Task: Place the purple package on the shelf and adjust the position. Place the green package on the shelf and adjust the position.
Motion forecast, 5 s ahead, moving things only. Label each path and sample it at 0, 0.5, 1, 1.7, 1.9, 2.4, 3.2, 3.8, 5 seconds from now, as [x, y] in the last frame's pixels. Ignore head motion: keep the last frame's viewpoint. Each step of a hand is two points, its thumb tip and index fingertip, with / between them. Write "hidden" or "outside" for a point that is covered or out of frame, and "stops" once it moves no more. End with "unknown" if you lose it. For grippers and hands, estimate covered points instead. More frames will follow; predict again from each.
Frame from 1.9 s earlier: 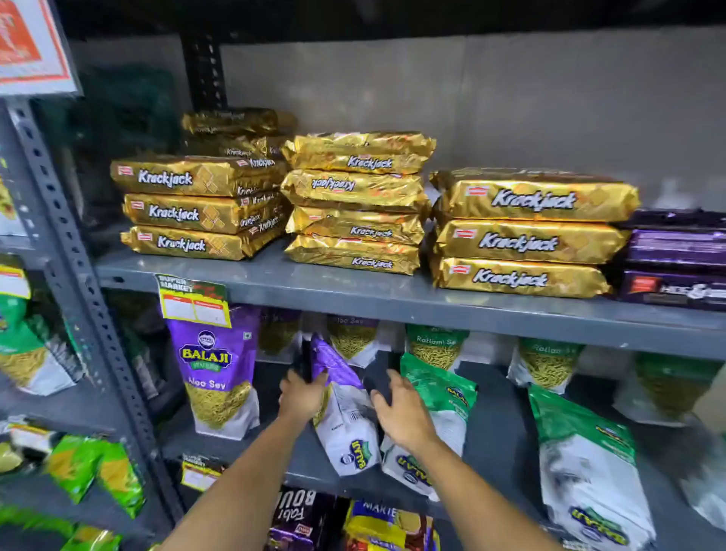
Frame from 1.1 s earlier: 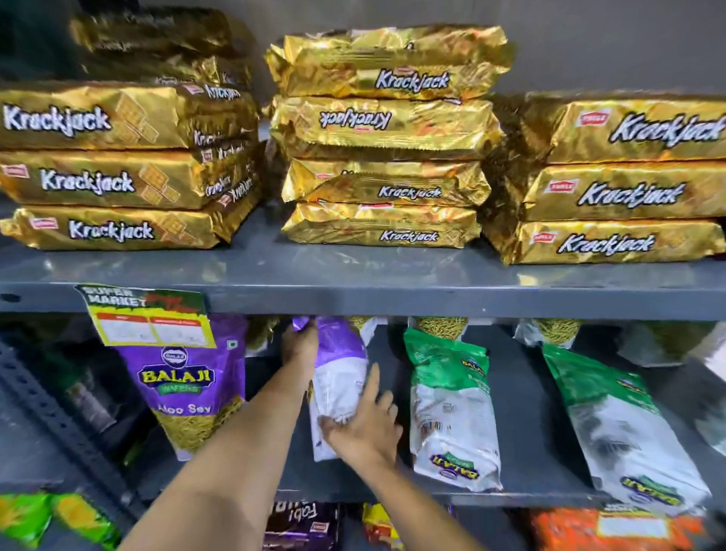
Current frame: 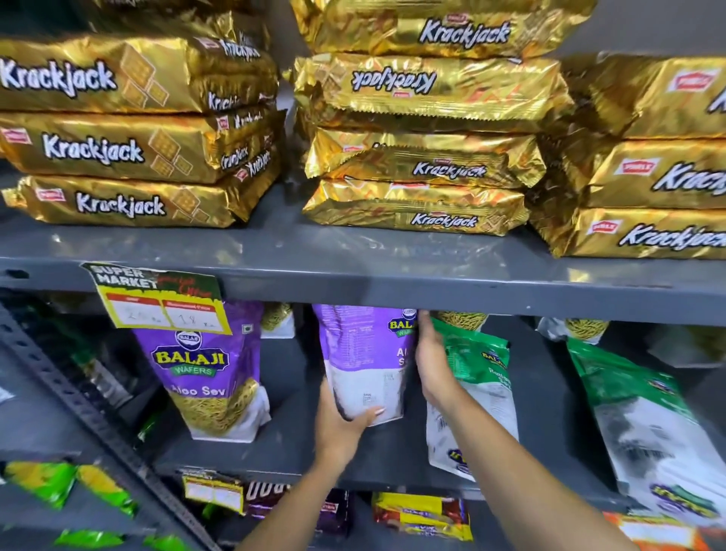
purple Balaji Aloo Sev pouch: [366, 358] [385, 360] [381, 364] [378, 367] [371, 367] stops
green Balaji Ratlami Sev pouch: [476, 395] [476, 395] [476, 395] [476, 395] [476, 395] [476, 395] [478, 403] [507, 369] [504, 373]
left hand: [385, 412]/[342, 369] [381, 418]/[327, 360] [334, 354]/[365, 367] [383, 428]/[360, 382] [358, 434]/[363, 399] [324, 417]/[342, 398] [471, 415]/[451, 418] [499, 426]/[444, 357] [467, 376]/[472, 367]
right hand: [420, 308]/[392, 315] [459, 326]/[423, 318] [400, 386]/[392, 378] [374, 315]/[368, 317] [357, 302]/[351, 288] [345, 287]/[350, 274] [498, 390]/[502, 401] [528, 389]/[549, 351] [563, 396]/[540, 392]

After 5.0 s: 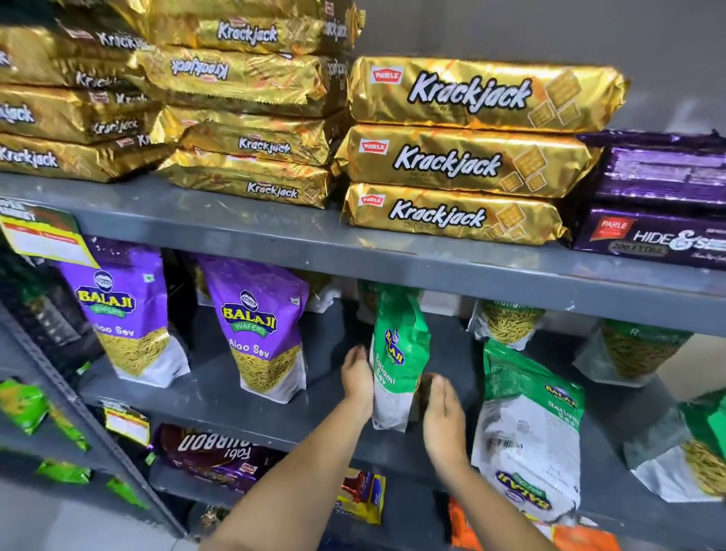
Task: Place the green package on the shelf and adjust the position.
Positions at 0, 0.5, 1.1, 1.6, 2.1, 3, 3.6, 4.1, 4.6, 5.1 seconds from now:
green Balaji Ratlami Sev pouch: [531, 432] [531, 432] [531, 432] [531, 432] [531, 432] [546, 382] [558, 388] [547, 391] [536, 380] [545, 392]
left hand: [367, 356]/[375, 349] [415, 436]/[361, 374] [370, 423]/[377, 382] [369, 421]/[376, 375] [477, 424]/[454, 411] [530, 437]/[511, 389] [510, 416]/[497, 403] [542, 507]/[514, 443] [555, 466]/[513, 409] [526, 478]/[507, 428]
right hand: [436, 380]/[424, 376] [423, 340]/[395, 348] [428, 303]/[452, 290] [443, 291]/[459, 276] [560, 423]/[583, 432] [558, 418]/[594, 383] [600, 430]/[576, 419] [574, 413]/[557, 403] [552, 457]/[548, 429] [646, 336]/[653, 335]

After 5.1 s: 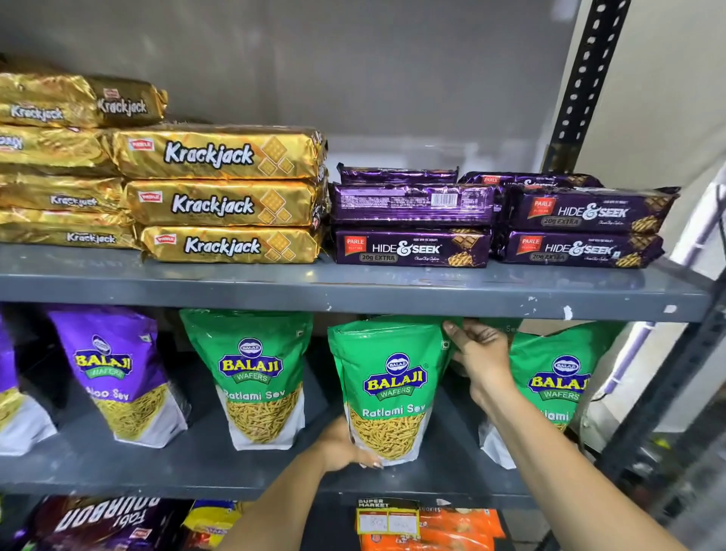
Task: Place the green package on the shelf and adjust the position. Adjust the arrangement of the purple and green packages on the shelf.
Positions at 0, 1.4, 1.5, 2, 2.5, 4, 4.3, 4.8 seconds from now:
green Balaji Ratlami Sev pouch: [389, 389] [385, 384] [385, 384] [389, 386] [403, 386] [412, 389] stops
green Balaji Ratlami Sev pouch: [551, 389] [534, 390] [535, 390] [536, 406] stops
left hand: [383, 472]/[376, 430] [522, 370]/[509, 373] [525, 381]/[501, 367] [392, 461]/[358, 397] [394, 466]/[354, 405] [113, 439]/[63, 431] [134, 453]/[114, 379] [134, 453]/[88, 395]
right hand: [444, 327]/[444, 325] [487, 434]/[567, 420] [484, 440]/[567, 428] [393, 444]/[417, 405] [412, 449]/[448, 420] [197, 443]/[203, 421] [97, 390]/[160, 351] [106, 405]/[157, 371]

